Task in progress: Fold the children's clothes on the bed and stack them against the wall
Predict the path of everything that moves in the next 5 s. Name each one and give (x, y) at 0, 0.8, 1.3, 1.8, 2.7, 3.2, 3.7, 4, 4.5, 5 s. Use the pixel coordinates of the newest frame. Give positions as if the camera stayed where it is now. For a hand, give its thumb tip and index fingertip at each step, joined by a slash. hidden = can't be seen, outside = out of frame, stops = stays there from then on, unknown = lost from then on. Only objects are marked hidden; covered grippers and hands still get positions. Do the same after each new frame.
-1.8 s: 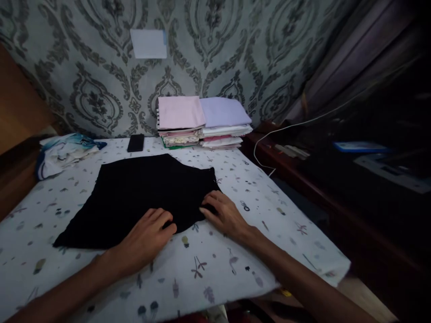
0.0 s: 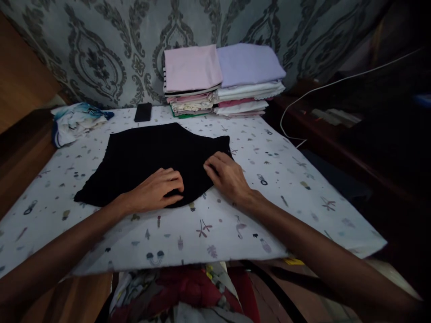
black sleeveless top: (154, 160) (155, 161) (159, 170) (154, 162) (164, 157) (160, 159) (162, 159) (163, 164) stops
left hand: (183, 195)/(180, 194) (158, 179)/(163, 182) (91, 212)/(94, 207) (76, 190)/(80, 193) (102, 170)/(101, 170) (116, 136)/(117, 136) (122, 132)/(124, 130) (112, 152)/(118, 152) (134, 156)/(138, 153) (146, 158)/(144, 145)
right hand: (206, 165)/(206, 170) (178, 215)/(173, 218) (179, 216)/(175, 209) (180, 192)/(176, 195) (185, 164)/(184, 163) (180, 128)/(177, 126) (178, 124)/(176, 124) (184, 153)/(180, 154) (166, 157)/(163, 147) (178, 152)/(179, 141)

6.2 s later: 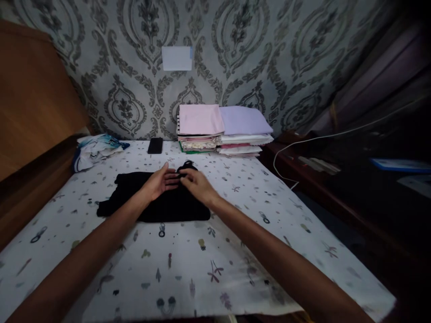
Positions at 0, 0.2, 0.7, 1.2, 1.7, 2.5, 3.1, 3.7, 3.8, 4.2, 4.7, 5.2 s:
black sleeveless top: (165, 203) (156, 201) (163, 199) (151, 194) (150, 197) (117, 196) (130, 197) (123, 197) (118, 195) (165, 159) (201, 113) (202, 117)
left hand: (169, 162)/(175, 171) (168, 171)/(166, 172) (167, 175)/(172, 170) (181, 188)/(181, 178) (115, 201)/(116, 195) (113, 183)/(113, 177) (143, 170)/(145, 167) (135, 172)/(139, 172) (133, 164)/(138, 163) (153, 130)/(153, 129) (188, 110)/(184, 104) (127, 151)/(128, 145)
right hand: (181, 180)/(178, 175) (165, 194)/(162, 188) (196, 193)/(200, 188) (188, 189)/(194, 188) (178, 184)/(183, 181) (125, 192)/(120, 189) (141, 172)/(147, 176) (135, 178)/(140, 174) (128, 202)/(135, 193) (190, 152)/(194, 149) (202, 106)/(204, 98) (194, 120)/(196, 112)

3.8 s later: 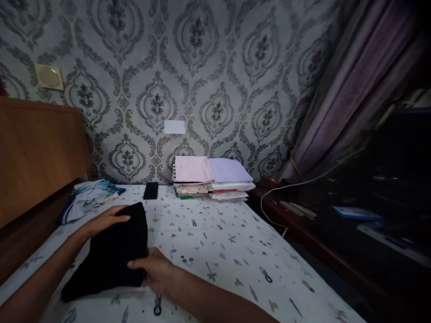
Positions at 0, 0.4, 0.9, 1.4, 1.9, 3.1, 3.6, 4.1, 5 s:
black sleeveless top: (113, 253) (166, 210) (195, 164) stops
blue and white spider T-shirt: (91, 197) (91, 197) (91, 197) (91, 197) (101, 191) (174, 238) stops
white garment: hidden hidden hidden hidden (88, 182) (88, 182) (103, 187) (119, 202) (135, 191)
left hand: (133, 215)/(136, 212) (157, 184)/(155, 180) (184, 161)/(180, 157) (124, 198)/(126, 192) (114, 198)/(116, 200) (110, 204)/(110, 203) (102, 195)/(103, 196) (134, 224)/(131, 229) (132, 185)/(131, 180)
right hand: (124, 263)/(129, 248) (188, 203)/(190, 199) (195, 159)/(196, 153) (188, 168)/(189, 161) (177, 173)/(176, 168) (195, 184)/(188, 179) (184, 219)/(177, 216) (180, 232)/(176, 227) (140, 189)/(140, 185)

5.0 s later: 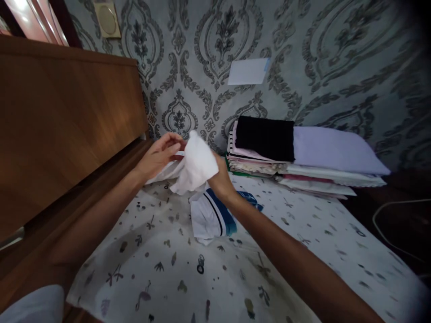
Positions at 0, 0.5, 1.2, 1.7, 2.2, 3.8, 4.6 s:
blue and white spider T-shirt: (219, 214) (219, 214) (214, 210) (239, 198) (221, 259) (212, 239) (215, 225)
white garment: (190, 164) (181, 145) (146, 170) (150, 176) stops
left hand: (184, 154)/(183, 147) (136, 131)/(136, 132) (179, 181)/(179, 178) (192, 172)/(184, 170) (183, 216)/(174, 208) unknown
right hand: (192, 160)/(192, 154) (211, 117)/(206, 121) (242, 202)/(242, 194) (309, 202)/(310, 205) outside (383, 306)/(337, 271) (298, 296)/(277, 285)

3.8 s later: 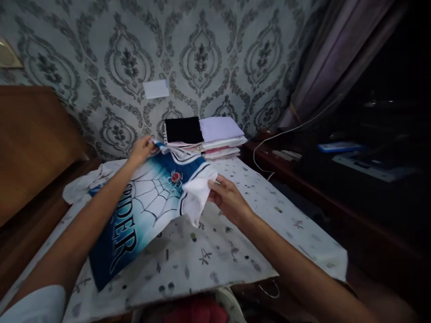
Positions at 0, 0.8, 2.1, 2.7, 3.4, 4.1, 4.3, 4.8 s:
blue and white spider T-shirt: (152, 199) (169, 200) (177, 208) (175, 204) (170, 206) (174, 216) stops
right hand: (207, 181)/(204, 180) (214, 212)/(206, 214) (200, 158)/(199, 160) (214, 198)/(210, 191) (226, 238)/(217, 237) (189, 186)/(186, 182) (198, 177)/(195, 178) (189, 167)/(190, 166)

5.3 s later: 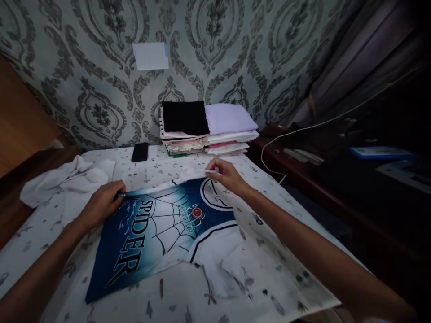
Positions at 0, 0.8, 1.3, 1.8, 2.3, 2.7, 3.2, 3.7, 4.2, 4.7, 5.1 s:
blue and white spider T-shirt: (168, 226) (166, 233) (169, 229) (166, 228) (163, 220) (165, 210) (165, 208) (169, 206) stops
left hand: (123, 195)/(125, 195) (138, 204)/(140, 196) (137, 197)/(137, 184) (124, 263)/(125, 250) (116, 238)/(115, 236) (124, 216)/(121, 209) (124, 213)/(120, 205) (121, 211)/(121, 206) (111, 210)/(112, 204) (128, 198)/(120, 195) (119, 197)/(114, 192)
right hand: (205, 175)/(207, 172) (199, 186)/(192, 184) (193, 175)/(191, 169) (239, 243)/(223, 227) (220, 220)/(222, 222) (217, 191)/(216, 188) (221, 209)/(219, 193) (207, 182)/(205, 176) (177, 202)/(171, 198) (112, 238)/(108, 235) (113, 229)/(109, 228)

